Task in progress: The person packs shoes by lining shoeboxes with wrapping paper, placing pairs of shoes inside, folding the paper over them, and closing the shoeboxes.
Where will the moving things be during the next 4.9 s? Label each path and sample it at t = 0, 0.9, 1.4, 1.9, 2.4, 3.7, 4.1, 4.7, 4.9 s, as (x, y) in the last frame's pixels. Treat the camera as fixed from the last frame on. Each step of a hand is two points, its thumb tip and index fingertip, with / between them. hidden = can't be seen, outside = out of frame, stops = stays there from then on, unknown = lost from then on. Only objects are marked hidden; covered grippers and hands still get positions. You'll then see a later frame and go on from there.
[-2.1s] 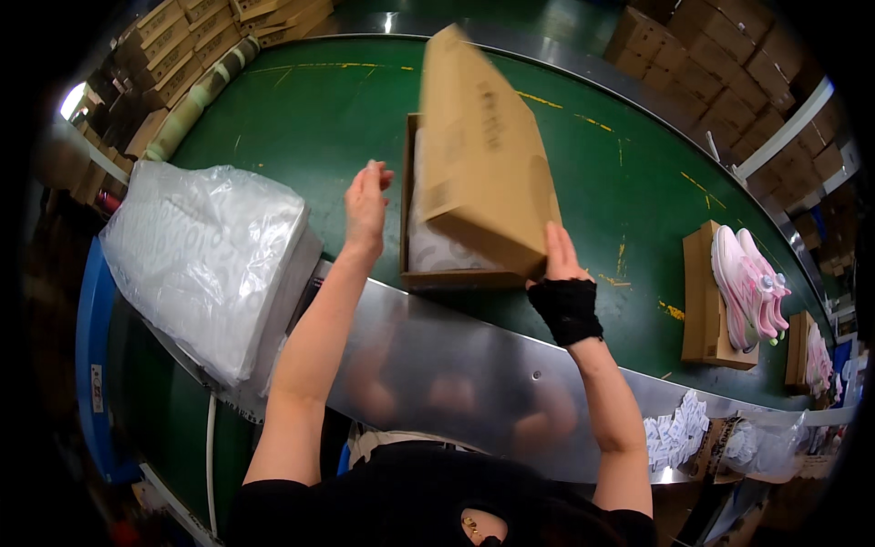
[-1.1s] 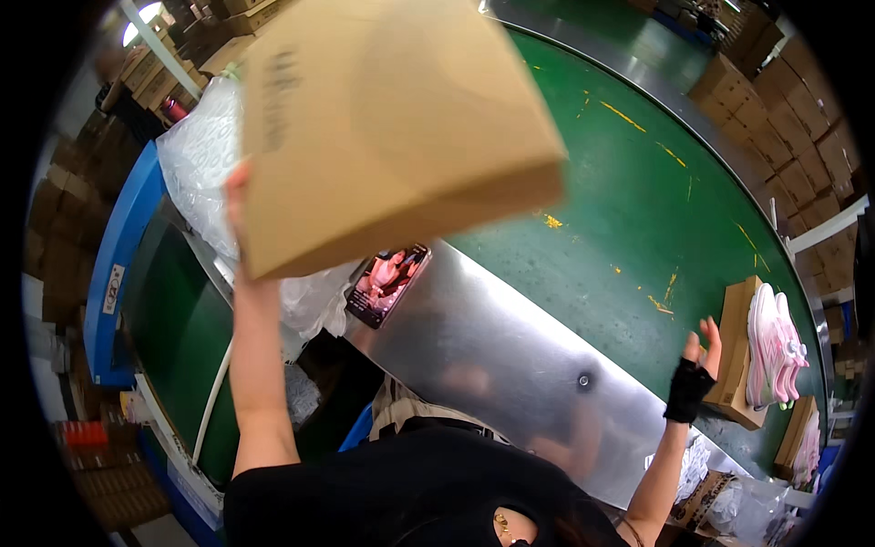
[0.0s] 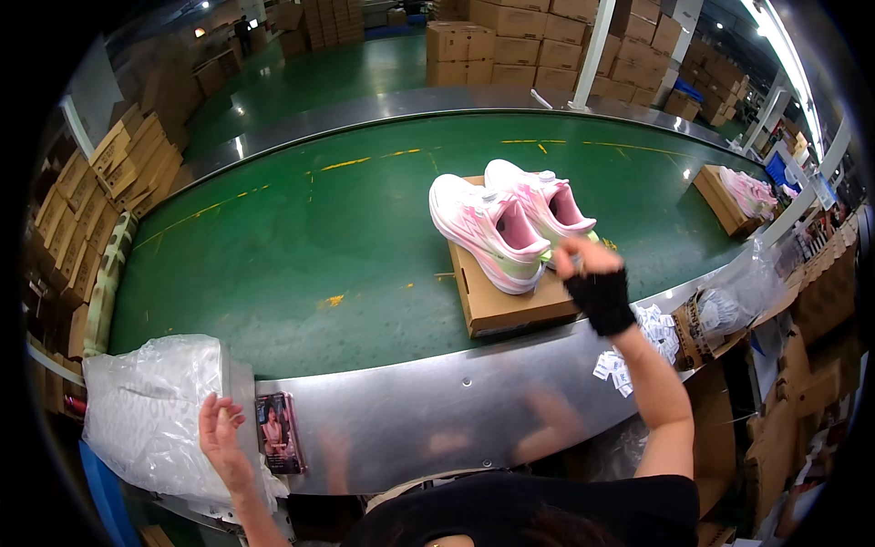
brown cardboard shoebox: (513, 280) (513, 280) (513, 280) (453, 263) (479, 257) (454, 261) stops
pink and white sneaker: (485, 232) (367, 391) (438, 453) stops
pink and white sneaker: (540, 202) (456, 374) (421, 398) stops
white patterned wrapping paper sheet: hidden hidden hidden hidden hidden (122, 349) (318, 273) (485, 254) (541, 246)
left hand: (220, 415)/(212, 393) (334, 307)/(330, 291) (431, 363)/(421, 379) (464, 337)/(448, 305) (427, 336)/(410, 347) (95, 348)/(104, 355) (432, 239)/(400, 205) (275, 329)/(230, 319) (294, 329)/(308, 328)
right hand: (557, 258)/(565, 250) (392, 335)/(408, 316) (462, 385)/(469, 378) (522, 288)/(540, 251) (599, 259)/(609, 238) (429, 353)/(420, 322) (521, 232)/(524, 223) (655, 252)/(653, 259) (672, 262)/(710, 258)

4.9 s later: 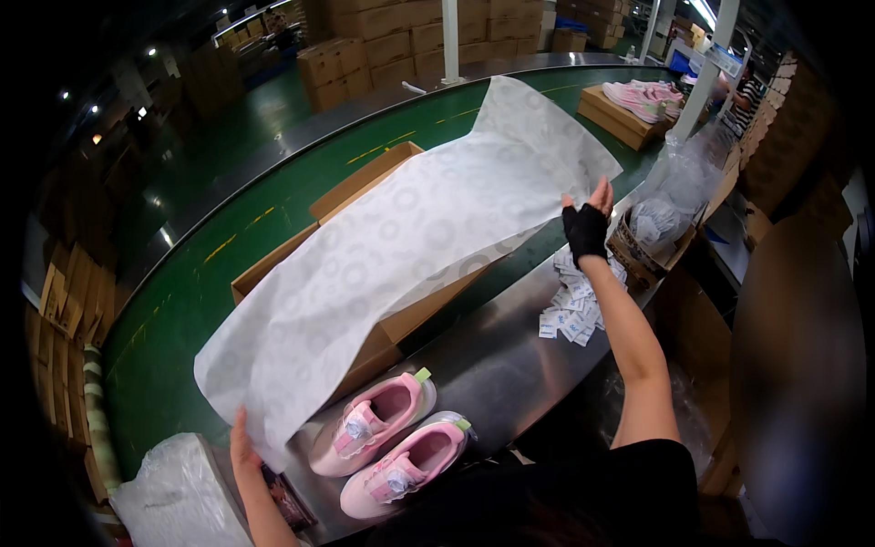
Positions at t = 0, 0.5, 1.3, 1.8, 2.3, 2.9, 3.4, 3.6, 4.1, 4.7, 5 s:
brown cardboard shoebox: (369, 280) (369, 280) (369, 280) (369, 280) (369, 280) (369, 280) (341, 297) (320, 284) (282, 320) (153, 526) hidden
pink and white sneaker: (403, 468) (382, 477) (305, 376) hidden hidden hidden hidden hidden hidden hidden hidden
pink and white sneaker: (372, 423) (372, 423) (372, 423) (372, 423) (364, 420) (241, 371) (300, 319) (285, 315) hidden hidden hidden
white patterned wrapping paper sheet: (403, 246) (388, 233) (320, 281) (325, 300) (291, 331) (291, 331) (291, 331) (291, 331) hidden hidden hidden
left hand: (242, 408)/(256, 400) (270, 366)/(261, 353) (219, 289)/(245, 291) (337, 342)/(306, 327) (373, 444)/(328, 411) (263, 417)/(239, 385) (316, 323)/(325, 325) (243, 353)/(252, 344) (245, 375)/(267, 379) outside outside
right hand: (566, 197)/(606, 176) (431, 463)/(443, 458) (319, 374)/(323, 362) (420, 336)/(411, 327) (426, 361)/(426, 364) (402, 378)/(392, 372) (384, 332)/(389, 309) (357, 325)/(351, 288) (353, 342)/(311, 332) (338, 337)/(334, 307) (375, 317)/(380, 316)

